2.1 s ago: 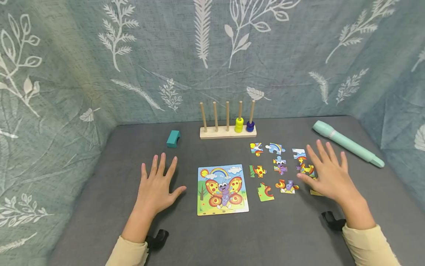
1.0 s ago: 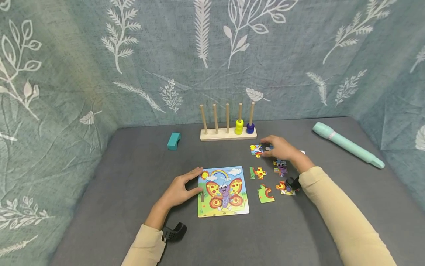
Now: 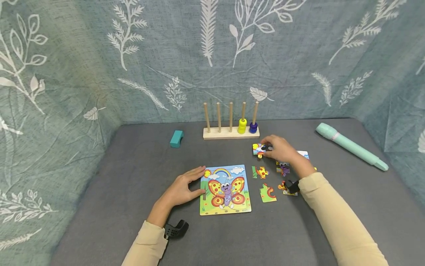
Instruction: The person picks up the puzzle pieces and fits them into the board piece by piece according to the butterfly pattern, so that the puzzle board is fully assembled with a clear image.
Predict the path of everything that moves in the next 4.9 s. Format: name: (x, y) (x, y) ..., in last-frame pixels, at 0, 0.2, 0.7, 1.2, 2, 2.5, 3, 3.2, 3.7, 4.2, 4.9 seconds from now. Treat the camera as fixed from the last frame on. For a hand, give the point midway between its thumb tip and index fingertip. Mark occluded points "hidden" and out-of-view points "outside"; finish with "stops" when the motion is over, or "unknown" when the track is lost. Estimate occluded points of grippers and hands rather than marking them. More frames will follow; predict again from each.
puzzle piece with sun and cloud: (259, 149) (254, 151) (242, 159) (223, 165) (210, 174) stops
right hand: (251, 148) (248, 150) (236, 157) (218, 163) (205, 173) (204, 174) (204, 173) (203, 173) (204, 171) (216, 168) (256, 150)

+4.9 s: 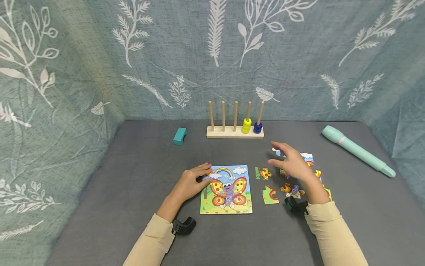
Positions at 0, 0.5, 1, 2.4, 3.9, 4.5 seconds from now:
puzzle piece with rainbow: (277, 151) (277, 151) (282, 151) (276, 150) (226, 173) (224, 174)
right hand: (260, 151) (274, 145) (274, 150) (269, 152) (220, 172) (219, 173)

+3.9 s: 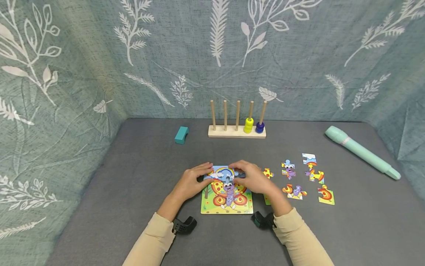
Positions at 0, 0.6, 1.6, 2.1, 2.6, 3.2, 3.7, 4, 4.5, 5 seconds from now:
right hand: (221, 172) (220, 173) (219, 172) (219, 172) (219, 172) (229, 164) (256, 153) (278, 148) (300, 153) (298, 158)

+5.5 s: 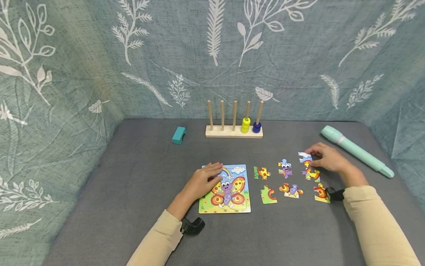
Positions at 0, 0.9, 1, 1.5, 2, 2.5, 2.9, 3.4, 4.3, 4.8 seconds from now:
puzzle piece with cloud and wing tip: (305, 157) (296, 154) (292, 154) (272, 159) (249, 166) (237, 173) stops
right hand: (295, 158) (287, 155) (283, 155) (263, 159) (240, 165) (229, 172) (228, 173) (228, 172) (227, 172) (230, 169)

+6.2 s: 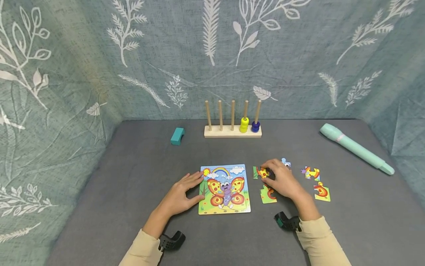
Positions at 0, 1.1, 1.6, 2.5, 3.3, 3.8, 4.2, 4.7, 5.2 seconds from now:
puzzle piece with tree and yellow wing: (261, 173) (232, 181) (216, 186) (210, 186) stops
right hand: (251, 171) (224, 181) (209, 186) (203, 187) (203, 188) (204, 187) (208, 180) (245, 165) (270, 163)

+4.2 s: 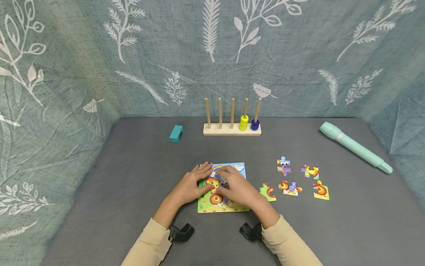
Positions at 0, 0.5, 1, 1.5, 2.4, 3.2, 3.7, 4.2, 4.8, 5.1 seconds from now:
puzzle piece with purple butterfly face: (284, 166) (284, 166) (284, 166) (284, 165) hidden hidden (284, 165) (283, 165) (268, 165) (249, 172)
right hand: (208, 178) (245, 164) (270, 161) (273, 163) unknown

